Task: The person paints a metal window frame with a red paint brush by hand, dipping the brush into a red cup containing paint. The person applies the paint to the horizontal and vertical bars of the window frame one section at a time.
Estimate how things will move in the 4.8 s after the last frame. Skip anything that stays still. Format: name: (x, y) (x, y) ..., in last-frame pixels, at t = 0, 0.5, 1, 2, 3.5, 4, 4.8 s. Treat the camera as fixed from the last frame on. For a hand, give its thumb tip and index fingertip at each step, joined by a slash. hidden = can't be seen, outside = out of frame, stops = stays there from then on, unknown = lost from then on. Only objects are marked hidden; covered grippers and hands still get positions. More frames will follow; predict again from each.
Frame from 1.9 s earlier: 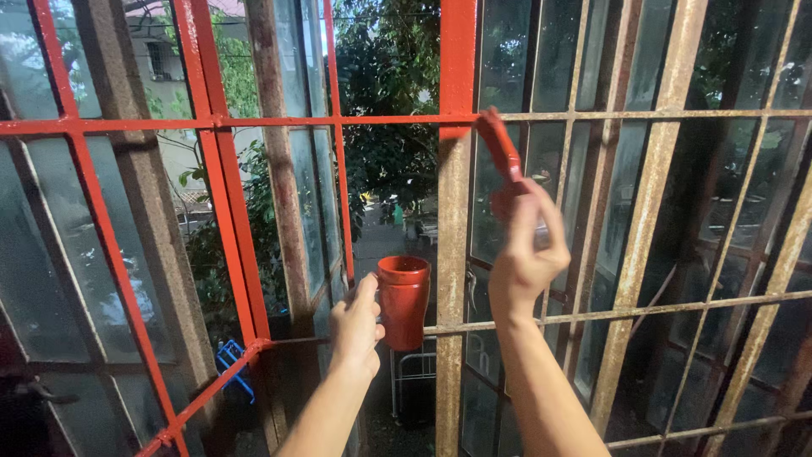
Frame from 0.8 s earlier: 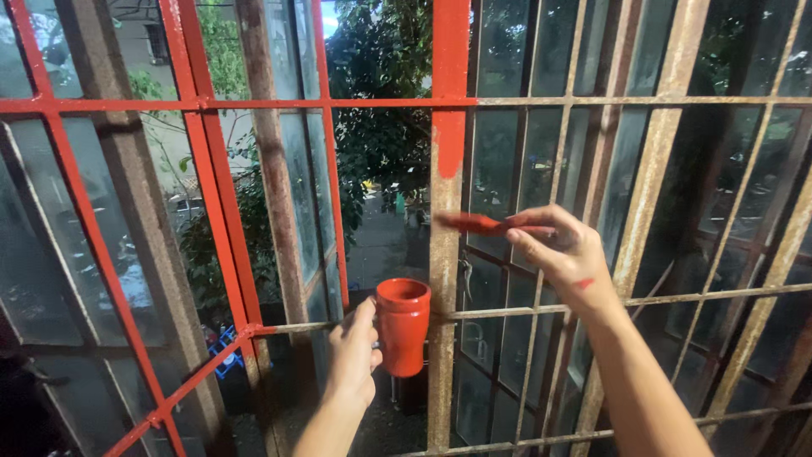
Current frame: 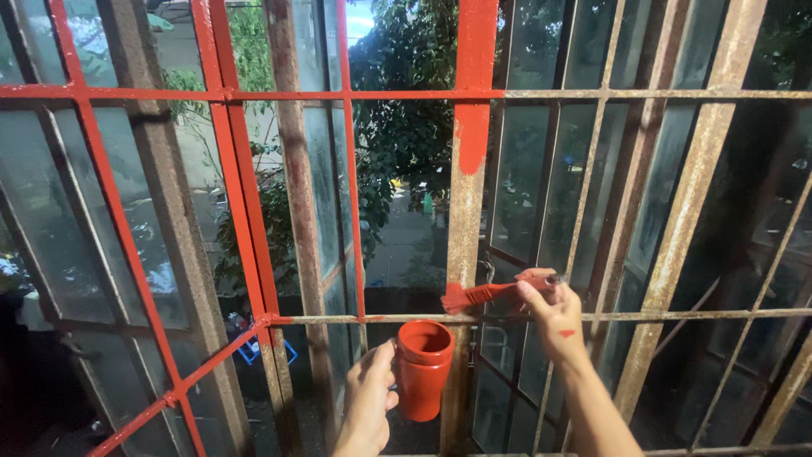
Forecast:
red paint cup: (424, 371) (434, 373) (421, 368) (415, 355) (435, 373) (425, 376) (428, 390)
red paint brush: (492, 292) (496, 248) (500, 159) (485, 290) (543, 194) (484, 261) (480, 290)
left hand: (388, 345)/(400, 345) (401, 348)/(411, 352) (387, 344)/(396, 348) (380, 330)/(394, 330) (401, 347)/(411, 350) (393, 350)/(404, 354) (395, 364)/(406, 370)
right hand: (521, 286)/(522, 280) (527, 242)/(528, 234) (542, 158)/(542, 154) (509, 283)/(511, 280) (580, 214)/(581, 204) (495, 300)/(496, 279) (497, 318)/(491, 305)

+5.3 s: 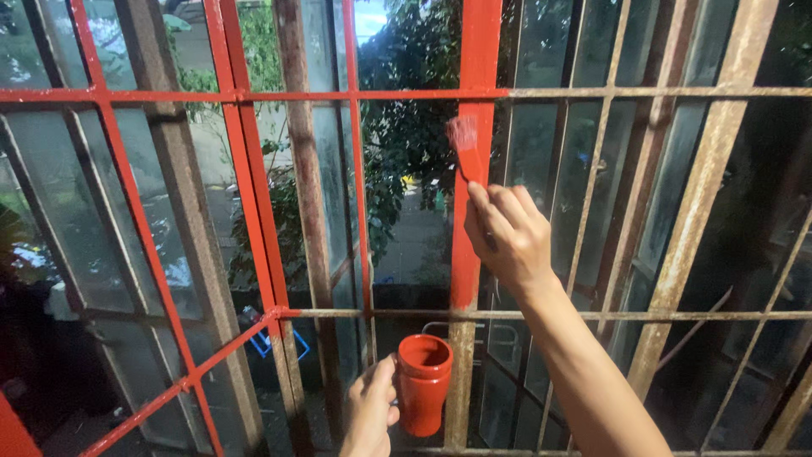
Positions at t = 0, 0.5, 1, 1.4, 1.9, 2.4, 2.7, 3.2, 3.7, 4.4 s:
red paint cup: (424, 385) (438, 395) (449, 411) (444, 410) (438, 406) (441, 408) (446, 408) (451, 414) (451, 417) (430, 428)
red paint brush: (471, 163) (483, 247) (526, 286) (487, 304) (508, 304) (519, 301) (523, 294) (517, 303) (496, 305) (458, 317)
left hand: (390, 360)/(402, 361) (404, 370)/(414, 373) (414, 387)/(426, 389) (410, 387)/(421, 388) (407, 380)/(419, 383) (410, 382)/(420, 385) (414, 382)/(424, 386) (420, 387)/(431, 390) (419, 392)/(430, 394) (397, 400)/(409, 402)
right hand: (474, 200)/(471, 182) (497, 285)/(491, 262) (568, 285)/(556, 284) (507, 314)/(502, 305) (538, 307)/(533, 299) (552, 296)/(543, 297) (552, 295)/(547, 289) (543, 309)/(538, 298) (520, 310)/(514, 302) (481, 338)/(472, 319)

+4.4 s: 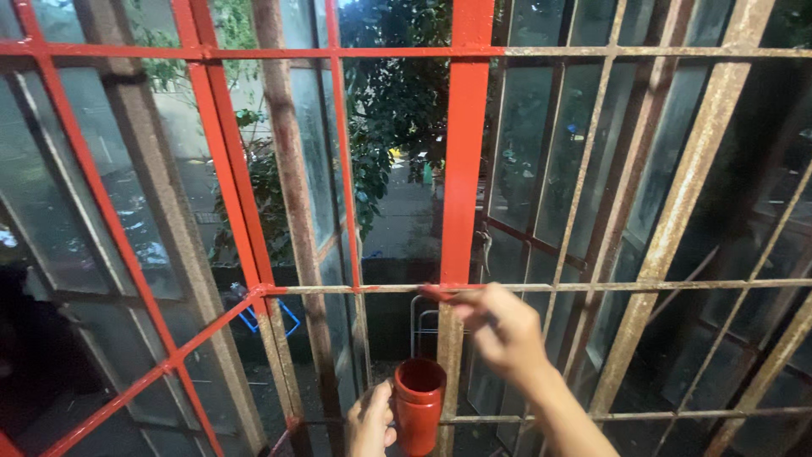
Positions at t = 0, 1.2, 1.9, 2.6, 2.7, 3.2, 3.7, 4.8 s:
red paint cup: (419, 406) (424, 383) (427, 378) (415, 370) (417, 367) (474, 338) (566, 212) outside
red paint brush: (447, 297) (501, 86) (578, 77) (591, 33) (565, 26) (716, 117) (737, 85) outside
left hand: (385, 379)/(398, 381) (390, 360)/(400, 359) (393, 349)/(404, 351) (390, 336)/(401, 338) (390, 333)/(402, 335) (434, 304)/(447, 308) (517, 162)/(527, 176) outside
right hand: (471, 318)/(462, 299) (551, 124)/(534, 120) (566, 125)/(578, 103) (609, 38)/(612, 22) (584, 31)/(584, 11) (762, 171)/(746, 148) (773, 141)/(790, 121) outside

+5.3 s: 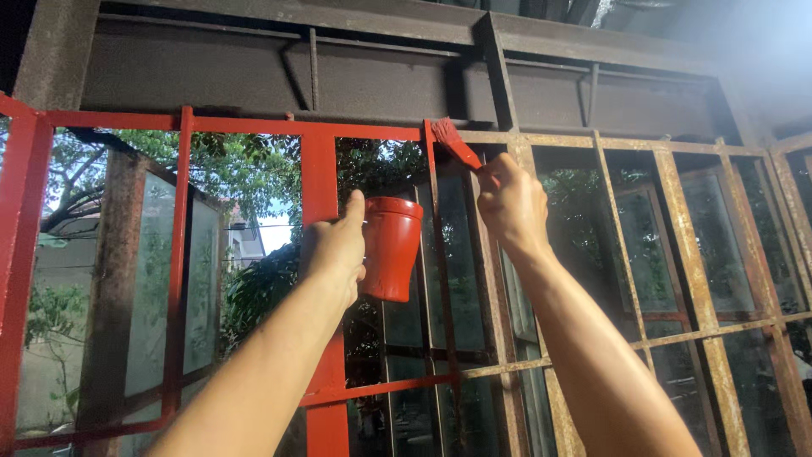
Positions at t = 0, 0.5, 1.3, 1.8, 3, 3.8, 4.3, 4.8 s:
red paint cup: (390, 249) (390, 252) (399, 257) (402, 257) (380, 288) (395, 303) (416, 336) (405, 373)
red paint brush: (462, 151) (503, 149) (486, 152) (496, 136) (479, 181) (480, 194) (521, 224) (497, 281)
left hand: (359, 190)/(363, 229) (358, 195)/(368, 230) (369, 200)/(380, 232) (371, 201)/(377, 241) (346, 227)/(351, 269) (359, 253)/(356, 282) (379, 281)/(378, 313) (364, 317)/(360, 350)
right hand: (489, 190)/(486, 170) (508, 183)/(516, 174) (522, 170)/(522, 168) (518, 157)/(522, 153) (507, 207)/(505, 198) (514, 206)/(508, 200) (556, 236)/(554, 226) (533, 293)/(544, 292)

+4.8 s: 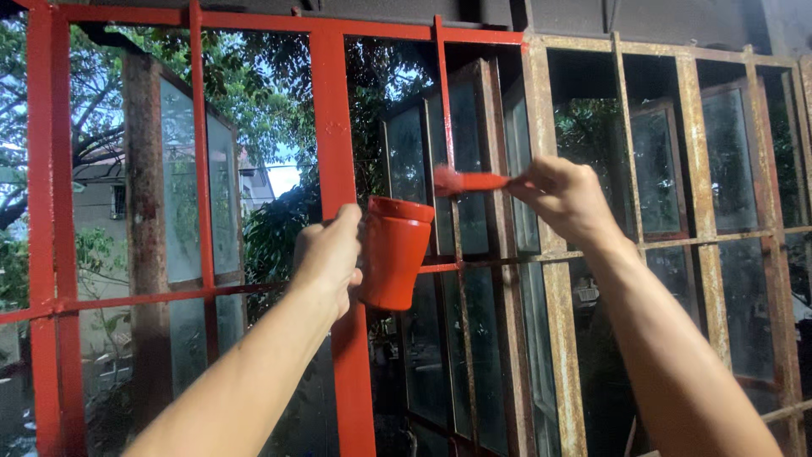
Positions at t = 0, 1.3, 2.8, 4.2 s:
red paint cup: (393, 253) (383, 300) (409, 350) (395, 339)
red paint brush: (482, 182) (478, 195) (576, 268) (467, 227)
left hand: (357, 206)/(354, 233) (345, 259)/(350, 276) (373, 312)/(373, 330) (355, 300)/(357, 326)
right hand: (515, 191)/(525, 190) (503, 211)/(513, 207) (608, 292)/(613, 294) (489, 243)/(484, 240)

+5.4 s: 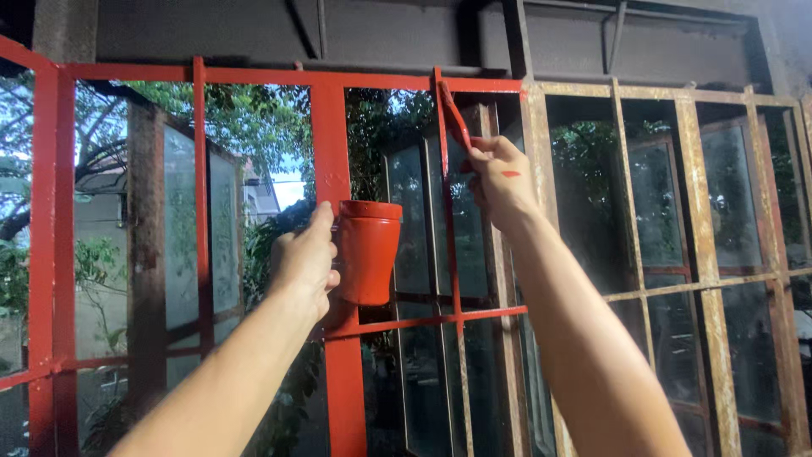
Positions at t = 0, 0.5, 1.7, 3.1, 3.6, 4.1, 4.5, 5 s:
red paint cup: (368, 253) (346, 228) (293, 253) (329, 351) (342, 341) (390, 302) (400, 264) (400, 242)
red paint brush: (457, 123) (449, 87) (431, 117) (428, 267) (491, 269) (485, 262) (495, 206) (496, 186)
left hand: (325, 205)/(333, 232) (303, 180)/(310, 204) (237, 199)/(246, 226) (282, 307)/(286, 332) (295, 296)/(300, 323) (350, 262)/(352, 279) (365, 228)/(366, 249) (368, 203)/(367, 225)
right hand: (476, 150)/(472, 147) (474, 111)/(459, 89) (418, 144)/(419, 152) (424, 291)/(418, 296) (496, 303)/(494, 302) (525, 297)/(512, 272) (520, 241)/(516, 220) (524, 218)/(511, 202)

